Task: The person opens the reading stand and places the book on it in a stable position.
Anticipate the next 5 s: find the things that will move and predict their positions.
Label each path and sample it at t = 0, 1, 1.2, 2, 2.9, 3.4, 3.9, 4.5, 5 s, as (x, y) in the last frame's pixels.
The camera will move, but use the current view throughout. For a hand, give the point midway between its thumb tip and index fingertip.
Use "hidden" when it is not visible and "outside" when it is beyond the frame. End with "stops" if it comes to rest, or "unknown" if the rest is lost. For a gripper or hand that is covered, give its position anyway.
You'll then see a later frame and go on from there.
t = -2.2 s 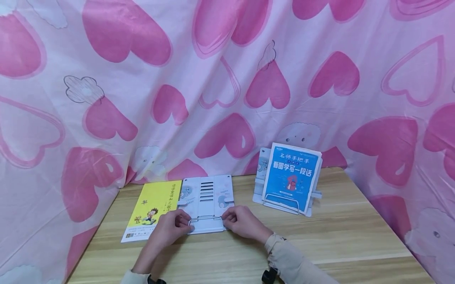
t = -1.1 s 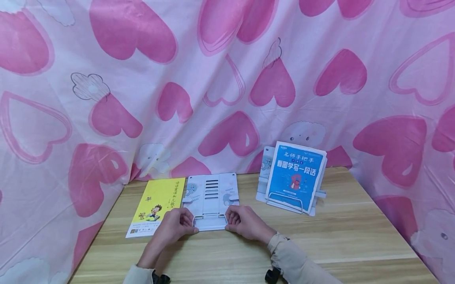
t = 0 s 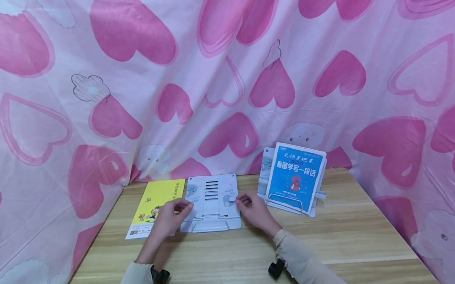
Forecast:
left hand: (193, 208) (188, 198) (185, 195) (181, 192) (178, 189) (178, 190) (180, 195) (183, 191) (187, 187)
right hand: (235, 203) (237, 199) (239, 197) (240, 193) (239, 195) (238, 203) (238, 208) (235, 217) (226, 225)

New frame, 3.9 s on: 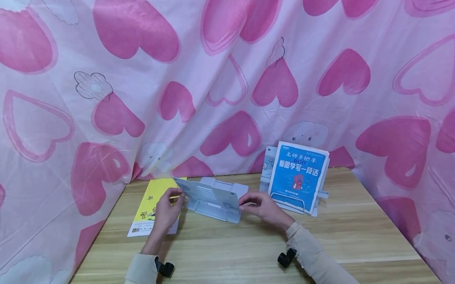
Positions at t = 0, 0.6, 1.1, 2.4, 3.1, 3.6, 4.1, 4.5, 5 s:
pale blue folding reading stand: (210, 200) (211, 202) (212, 203) (210, 204) (210, 201) (212, 199) (217, 199) (221, 199) (223, 198)
left hand: (182, 193) (185, 190) (189, 185) (205, 202) (188, 195) (192, 195) (209, 196) (223, 200) (229, 201)
right hand: (240, 207) (237, 215) (228, 223) (233, 214) (229, 216) (233, 212) (230, 210) stops

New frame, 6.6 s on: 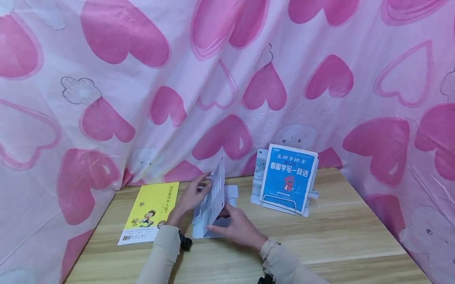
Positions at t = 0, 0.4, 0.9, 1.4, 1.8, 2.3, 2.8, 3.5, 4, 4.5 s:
pale blue folding reading stand: (213, 202) (215, 203) (215, 202) (215, 200) (215, 198) (213, 198) (211, 197) (209, 196) (207, 194) (207, 190)
left hand: (211, 178) (207, 181) (199, 185) (195, 189) (192, 190) (188, 193) (186, 195) (182, 200) stops
right hand: (210, 216) (215, 218) (226, 217) (233, 212) (237, 209) (239, 207) (237, 208) (239, 203) (237, 198) (236, 194)

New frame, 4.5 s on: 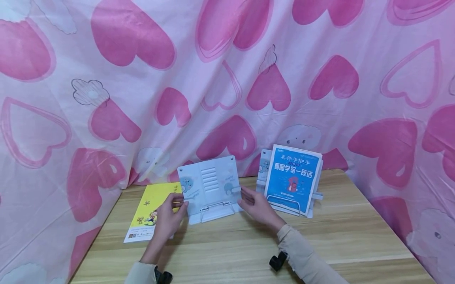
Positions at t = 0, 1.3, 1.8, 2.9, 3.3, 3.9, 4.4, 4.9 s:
left hand: (186, 200) (189, 197) (188, 195) (150, 208) (143, 213) (145, 216) (137, 215) (133, 210)

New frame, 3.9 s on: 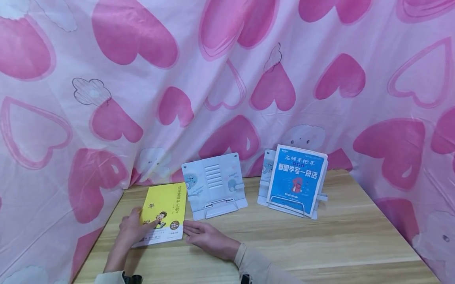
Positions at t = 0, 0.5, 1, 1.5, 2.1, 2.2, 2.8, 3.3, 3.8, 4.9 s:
yellow children's book: (162, 212) (163, 211) (161, 206) (155, 201) (158, 190) (161, 188) (191, 176) (210, 172) (216, 170) (213, 176)
left hand: (147, 217) (139, 216) (135, 211) (129, 213) (135, 207) (139, 205) (170, 193) (189, 187) (195, 184) (194, 190)
right hand: (184, 233) (185, 230) (187, 223) (183, 222) (192, 209) (195, 205) (218, 193) (232, 188) (238, 184) (239, 186)

